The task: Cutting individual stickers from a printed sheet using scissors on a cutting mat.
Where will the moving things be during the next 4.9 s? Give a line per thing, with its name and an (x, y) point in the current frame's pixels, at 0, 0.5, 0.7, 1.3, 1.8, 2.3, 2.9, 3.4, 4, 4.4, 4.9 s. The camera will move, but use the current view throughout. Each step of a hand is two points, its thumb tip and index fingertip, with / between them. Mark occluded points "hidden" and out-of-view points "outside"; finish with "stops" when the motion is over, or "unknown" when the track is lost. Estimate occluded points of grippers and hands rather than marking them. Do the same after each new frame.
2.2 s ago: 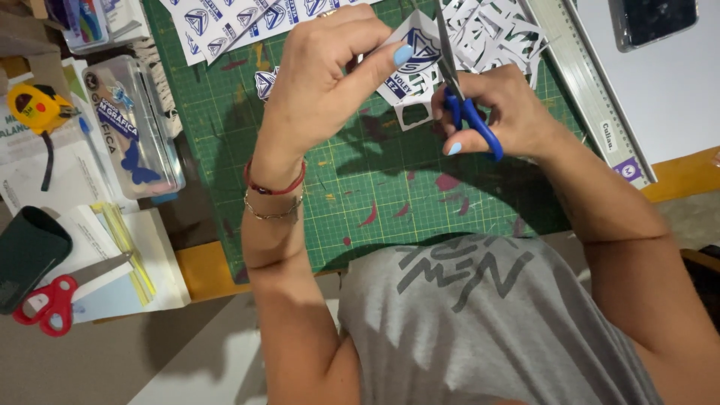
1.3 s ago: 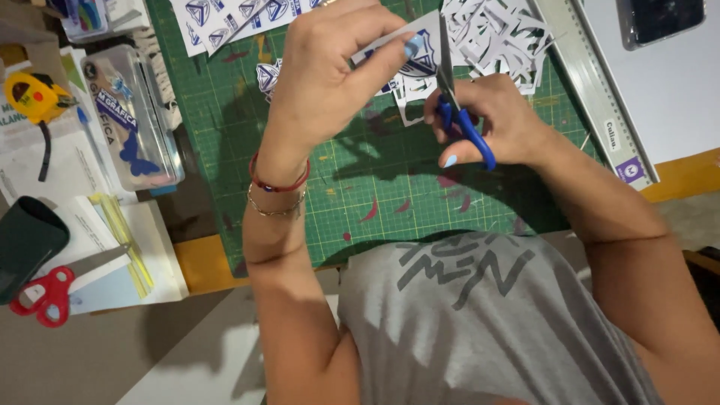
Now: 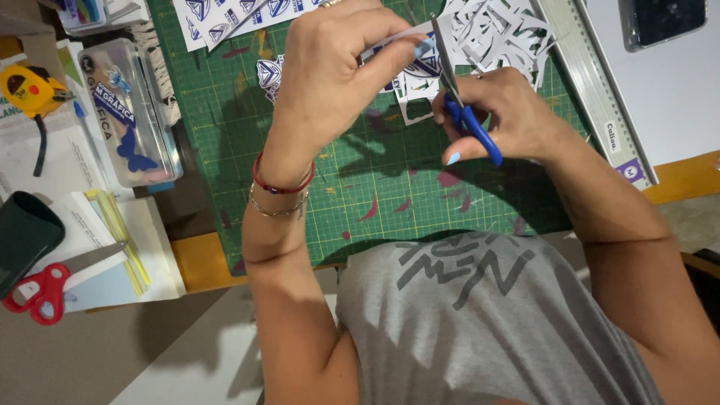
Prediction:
blue-handled scissors: (454, 97) (467, 87) (470, 84) (477, 79) (453, 98) (453, 99) (465, 91) (472, 86) (458, 99) (457, 101) (456, 95)
blue and white shield logo sticker: (412, 53) (433, 40) (440, 38) (450, 31) (410, 64) (410, 67) (430, 57) (447, 55) (414, 79) (412, 84) (415, 79)
left hand: (418, 35)/(401, 55) (437, 34)/(424, 49) (441, 34)/(427, 50) (443, 38)/(437, 47) (403, 42)/(409, 49) (404, 44)/(411, 54) (434, 37)/(428, 46) (444, 36)/(437, 47) (417, 56)/(418, 63) (413, 62)/(415, 68) (422, 51)/(415, 62)
right hand: (447, 164)/(443, 126) (446, 156)/(446, 125) (449, 156)/(446, 124) (448, 145)/(450, 117) (443, 163)/(438, 126) (446, 165)/(437, 125) (447, 159)/(445, 129) (445, 147)/(446, 123) (450, 165)/(441, 123) (451, 167)/(439, 125) (445, 157)/(443, 133)

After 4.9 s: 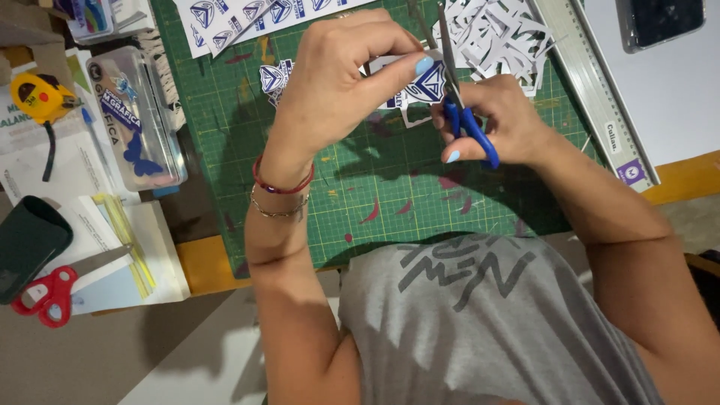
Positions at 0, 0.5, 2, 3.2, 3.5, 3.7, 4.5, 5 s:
blue-handled scissors: (457, 97) (478, 81) (458, 93) (458, 94) (459, 96) (458, 94) (453, 95) (460, 98)
blue and white shield logo sticker: (416, 81) (447, 23) (420, 40) (440, 42) (437, 45) (437, 44) (428, 51) (444, 63)
left hand: (423, 54)/(416, 65) (423, 35)/(424, 46) (402, 20)/(374, 55) (421, 43)/(399, 67) (424, 43)/(396, 69) (423, 44)/(393, 67) (410, 43)/(394, 60) (422, 54)/(423, 61)
right hand: (447, 158)/(444, 135) (449, 134)/(449, 112) (443, 153)/(444, 123) (442, 157)/(436, 118) (444, 158)/(438, 123) (443, 158)/(440, 126) (439, 157)/(443, 129) (445, 160)/(436, 121)

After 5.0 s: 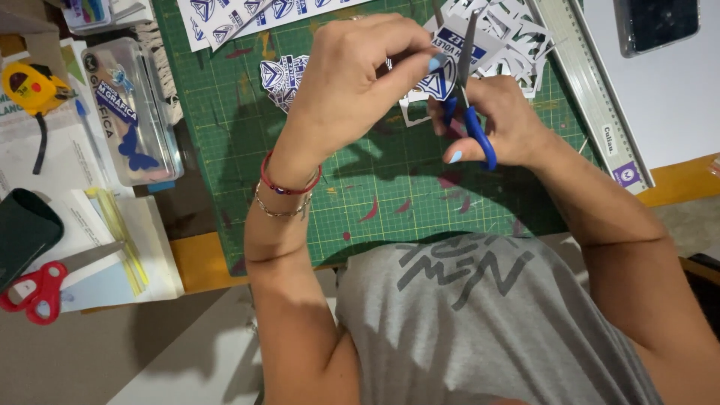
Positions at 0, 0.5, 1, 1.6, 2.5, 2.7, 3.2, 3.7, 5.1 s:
blue-handled scissors: (462, 98) (461, 95) (465, 94) (482, 83) (487, 81) (487, 81) (488, 77) (486, 76) (470, 88)
blue and white shield logo sticker: (449, 62) (447, 62) (455, 62) (487, 58) (501, 55) (501, 53) (502, 51) (495, 49) (453, 66)
left hand: (427, 52)/(427, 59) (428, 50)/(415, 66) (431, 43)/(429, 53) (452, 55)/(431, 88) (472, 71)/(454, 105) (474, 70)/(454, 105) (473, 66)/(456, 105) (454, 61)/(438, 100) (422, 44)/(408, 74)
right hand: (446, 159)/(437, 120) (445, 158)/(444, 128) (447, 156)/(438, 118) (475, 152)/(452, 108) (473, 153)/(459, 114) (472, 152)/(462, 115) (472, 147)/(462, 123) (463, 143)/(460, 120) (453, 149)/(449, 130)

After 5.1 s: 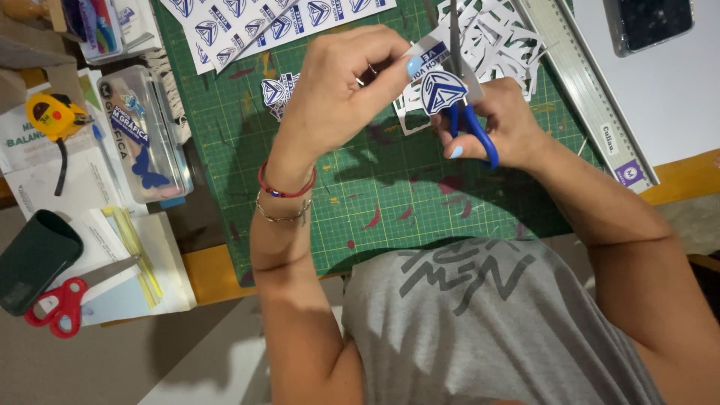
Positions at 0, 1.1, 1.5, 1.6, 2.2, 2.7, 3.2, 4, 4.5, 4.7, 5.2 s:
blue and white shield logo sticker: (439, 77) (432, 90) (422, 96) (424, 98) (418, 95) (426, 59) (421, 51) (426, 54) (413, 51) (410, 51) (425, 64)
left hand: (408, 58)/(397, 86) (425, 64)/(411, 87) (420, 69)/(400, 89) (422, 70)/(394, 95) (416, 69)/(396, 92) (424, 59)/(412, 74) (409, 41)/(407, 59) (417, 43)/(415, 53) (404, 41)/(404, 57) (403, 39)/(401, 58) (420, 51)/(414, 65)
right hand: (446, 155)/(444, 137) (445, 161)/(441, 139) (445, 164)/(441, 138) (446, 166)/(441, 143) (446, 162)/(443, 137) (445, 146)/(446, 123) (441, 156)/(434, 122) (448, 156)/(434, 121) (445, 160)/(441, 133) stops

